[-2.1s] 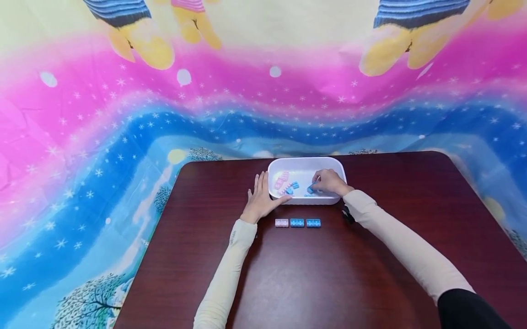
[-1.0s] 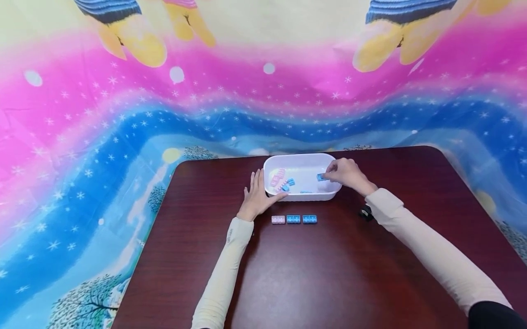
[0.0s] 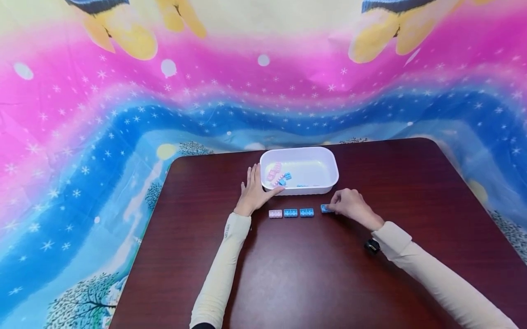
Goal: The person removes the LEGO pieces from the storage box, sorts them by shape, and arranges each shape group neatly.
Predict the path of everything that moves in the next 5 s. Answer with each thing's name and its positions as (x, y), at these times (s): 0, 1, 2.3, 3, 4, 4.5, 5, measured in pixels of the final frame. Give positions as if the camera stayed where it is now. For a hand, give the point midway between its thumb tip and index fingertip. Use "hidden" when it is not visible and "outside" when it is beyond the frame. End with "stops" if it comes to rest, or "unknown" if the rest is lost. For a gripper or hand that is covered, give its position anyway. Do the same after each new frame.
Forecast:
right hand: (333, 209) (334, 199) (296, 172) (290, 177) (290, 178) (295, 175) (296, 185)

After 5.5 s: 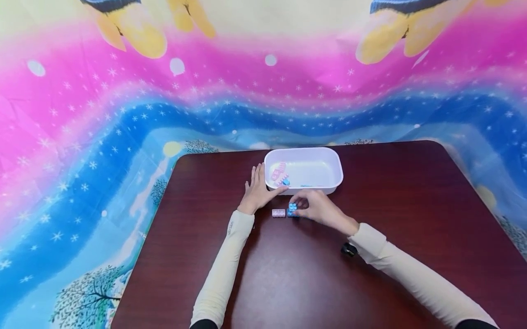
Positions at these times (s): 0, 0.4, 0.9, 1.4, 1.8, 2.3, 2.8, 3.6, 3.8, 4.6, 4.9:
small blue square LEGO brick: (292, 207) (283, 230) (277, 246) (276, 239) stops
right hand: (295, 210) (285, 233) (279, 248) (278, 242) (277, 244) (277, 244) (282, 226) (294, 168) (293, 166) (291, 181) (290, 185)

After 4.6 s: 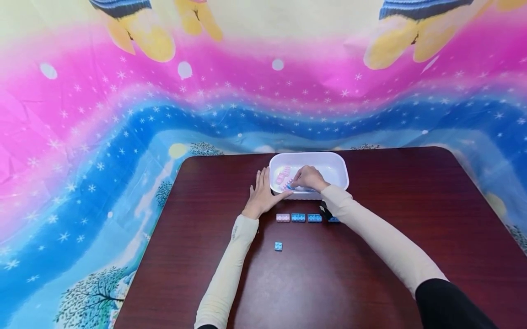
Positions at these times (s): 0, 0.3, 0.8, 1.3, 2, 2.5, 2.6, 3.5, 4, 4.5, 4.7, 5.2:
small blue square LEGO brick: (291, 186) (292, 187) (292, 187) (292, 184) (297, 183) (297, 206) (296, 211) (291, 247) stops
right hand: (295, 185) (294, 188) (292, 189) (295, 183) (300, 185) (299, 210) (298, 216) (294, 250) (292, 251) (295, 242) (300, 223) (311, 185)

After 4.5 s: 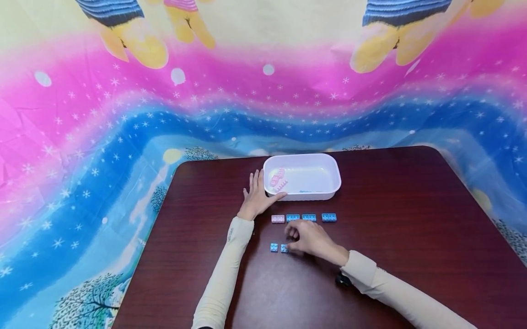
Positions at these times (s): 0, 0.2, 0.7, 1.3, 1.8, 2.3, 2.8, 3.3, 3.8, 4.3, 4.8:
right hand: (289, 241) (294, 223) (304, 185) (299, 178) (288, 176) (279, 179) (276, 180) (278, 174) (279, 177) (277, 181) (277, 181)

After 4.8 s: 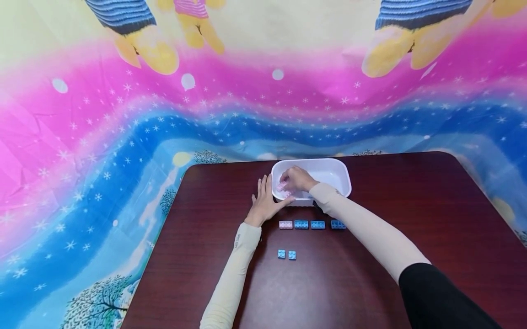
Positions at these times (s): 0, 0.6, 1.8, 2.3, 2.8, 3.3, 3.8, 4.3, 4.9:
pink rectangular LEGO brick: (282, 186) (286, 181) (318, 182) (340, 194) (356, 215) (358, 224) stops
right hand: (286, 186) (290, 180) (323, 183) (345, 196) (361, 216) (363, 226) (363, 219) (363, 200) (342, 184)

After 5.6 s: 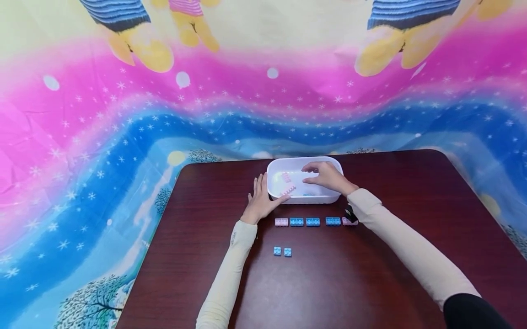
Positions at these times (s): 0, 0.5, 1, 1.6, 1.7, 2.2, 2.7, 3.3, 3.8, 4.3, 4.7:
pink rectangular LEGO brick: (287, 177) (287, 177) (286, 176) (285, 177) (285, 177) (286, 176) (293, 174) (309, 174) (332, 181) (359, 196) (369, 210)
right hand: (306, 177) (295, 175) (289, 175) (289, 180) (290, 180) (291, 178) (296, 174) (311, 176) (335, 182) (361, 198) (371, 212)

